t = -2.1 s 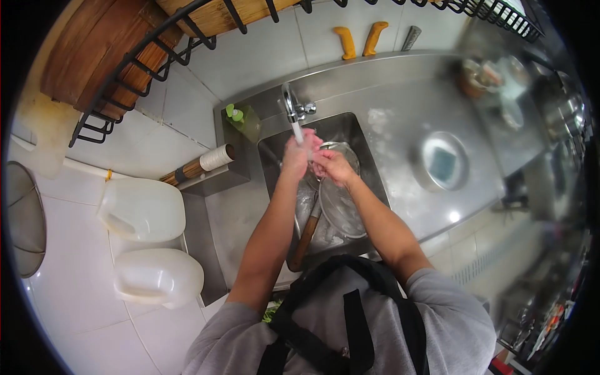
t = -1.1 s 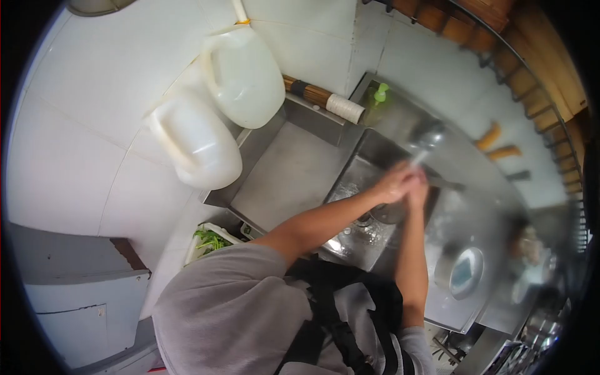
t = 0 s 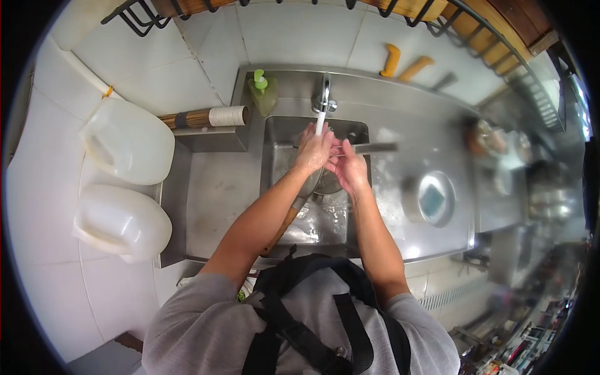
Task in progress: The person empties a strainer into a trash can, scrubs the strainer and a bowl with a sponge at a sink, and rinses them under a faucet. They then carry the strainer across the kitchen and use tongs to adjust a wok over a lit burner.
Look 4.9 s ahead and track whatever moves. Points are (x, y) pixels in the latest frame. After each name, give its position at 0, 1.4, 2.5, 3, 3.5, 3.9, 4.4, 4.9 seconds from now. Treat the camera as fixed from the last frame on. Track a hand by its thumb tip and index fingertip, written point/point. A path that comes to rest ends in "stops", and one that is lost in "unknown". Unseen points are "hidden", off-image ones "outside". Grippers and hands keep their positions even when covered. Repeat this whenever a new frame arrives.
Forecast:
long-handled all-metal mesh strainer: (317, 167) (318, 170) (333, 151) (344, 165) (316, 158) (305, 164) (317, 157) (312, 165)
left hand: (327, 129)/(324, 123) (326, 152)/(331, 147) (337, 143)/(329, 129) (326, 116)/(323, 124) (336, 132)/(328, 117) (327, 133)/(324, 127) (329, 131)/(323, 117) (331, 129)/(328, 130)
right hand: (347, 139)/(331, 139) (341, 156)/(335, 143) (346, 215)/(343, 218) (383, 262)/(374, 257) (365, 238)/(359, 237) (358, 238)/(358, 242) (355, 227)/(352, 230) (346, 219)/(349, 226)

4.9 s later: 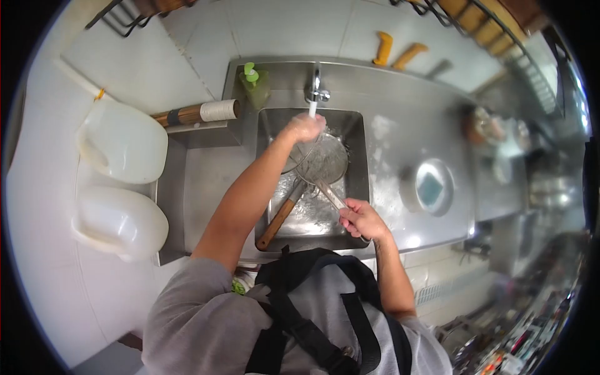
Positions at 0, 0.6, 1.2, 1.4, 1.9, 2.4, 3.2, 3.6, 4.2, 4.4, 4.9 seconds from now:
long-handled all-metal mesh strainer: (306, 156) (324, 149) (337, 146) (338, 145) (331, 157) (331, 148) (325, 159) (309, 167) (304, 162) (306, 155) (307, 154)
left hand: (324, 118)/(321, 120) (327, 125)/(321, 127) (313, 124)/(309, 127) (308, 121)/(305, 124) (312, 117)/(310, 117) (319, 118)/(317, 121) (316, 110)/(313, 115) (317, 108)/(316, 114) (325, 110)/(323, 118) (327, 115)/(323, 123) (330, 117)/(328, 125)
right hand: (342, 209)/(345, 216) (344, 197)/(343, 199) (357, 199)/(355, 198) (362, 207)/(358, 204) (364, 230)/(359, 225) (358, 219)/(355, 216) (363, 236)/(359, 234) (359, 239)/(355, 239) (349, 228)/(347, 230) (345, 222)/(343, 225) (344, 216)/(340, 216)

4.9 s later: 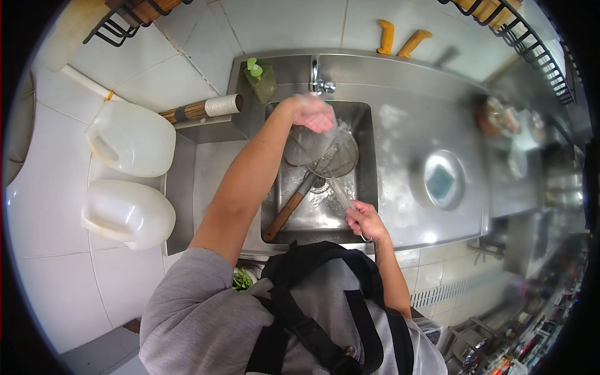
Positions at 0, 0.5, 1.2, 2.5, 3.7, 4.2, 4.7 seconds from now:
long-handled all-metal mesh strainer: (311, 145) (325, 145) (320, 159) (348, 148) (253, 112) (246, 92) (258, 119)
left hand: (333, 108)/(332, 117) (330, 104)/(328, 110) (329, 104)/(328, 111) (336, 111)/(335, 113) (240, 143)/(241, 136) (225, 127)/(227, 119) (252, 151)/(255, 143)
right hand: (349, 208)/(345, 209) (356, 210)/(352, 211) (367, 229)/(363, 217) (403, 225)/(400, 209) (304, 98)/(302, 100) (302, 121)/(305, 121) (345, 146)/(352, 155)

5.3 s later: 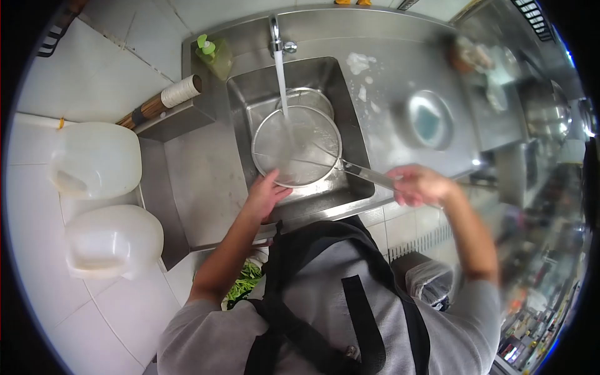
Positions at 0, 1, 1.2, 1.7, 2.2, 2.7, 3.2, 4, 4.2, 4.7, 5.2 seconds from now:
long-handled all-metal mesh strainer: (297, 147) (292, 93) (306, 86) (328, 106) (293, 119) (296, 95) (312, 113) (336, 159) (322, 159) (323, 164) (331, 167)
chrome faucet knob: (290, 47) (290, 47) (290, 47) (290, 47) (290, 47) (290, 47) (294, 48) (297, 45) (298, 45) (292, 47) (298, 38)
left hand: (272, 166)/(273, 161) (314, 80)/(310, 94) (311, 86)/(302, 97) (301, 70)/(294, 78) (302, 68)/(300, 78) (306, 70)/(302, 79) (298, 53)/(294, 53) (312, 57)/(311, 50) (314, 68)/(313, 57) (269, 41)/(285, 43) (301, 54)/(302, 40)
right hand: (396, 182)/(385, 178) (344, 161)/(337, 158) (352, 158)/(346, 148) (374, 181)/(368, 169) (350, 186)/(341, 183) (339, 167)/(330, 163) (361, 185)/(356, 172) (374, 228)/(373, 210) (382, 229)/(379, 212) (389, 228)/(384, 213) (391, 232)/(387, 216)

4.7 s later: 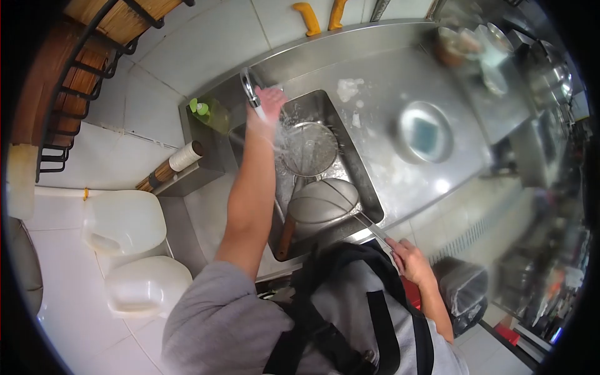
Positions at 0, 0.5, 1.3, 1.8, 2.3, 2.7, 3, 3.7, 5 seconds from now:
long-handled all-metal mesh strainer: (324, 202) (333, 203) (361, 188) (435, 203) (494, 368) (437, 354) (472, 368) (485, 372) outside
chrome faucet knob: (276, 93) (278, 84) (289, 93) (290, 105) (305, 123) (383, 219) (383, 219) (383, 219) hidden
left hand: (254, 91)/(271, 88) (287, 96)/(285, 82) (296, 102)/(297, 86) (297, 100)/(292, 87) (294, 128)/(291, 119) (350, 184)/(346, 180) (441, 255)/(446, 250) (406, 291)/(407, 281) (401, 266)/(395, 257)
right hand: (397, 252)/(390, 238) (399, 255)/(394, 241) (407, 260)/(409, 238) (425, 294)/(438, 280) outside (411, 360)/(420, 363) outside outside outside

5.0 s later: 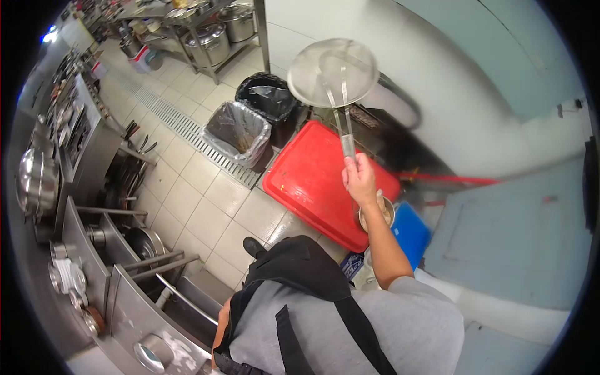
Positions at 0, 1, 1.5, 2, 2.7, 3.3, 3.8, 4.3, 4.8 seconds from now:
long-handled all-metal mesh strainer: (334, 74) (315, 135) (285, 155) (159, 149) (118, 91) (136, 32) (149, 20) (136, 7) (143, 4)
left hand: (239, 293)/(239, 294) (202, 283)/(203, 283) (199, 281)/(199, 280) (186, 254)/(189, 250) (150, 161)/(155, 159) (100, 75)/(105, 72) (89, 42)/(95, 41) (93, 33)/(98, 31) (96, 34)/(98, 32)
right hand: (346, 158)/(347, 164) (319, 180)/(312, 191) (298, 199)/(295, 212) (209, 199)/(213, 208) (154, 113)/(156, 120) (150, 52)/(151, 55) (157, 34)/(158, 37) (144, 13)/(147, 10) (148, 9)/(150, 7)

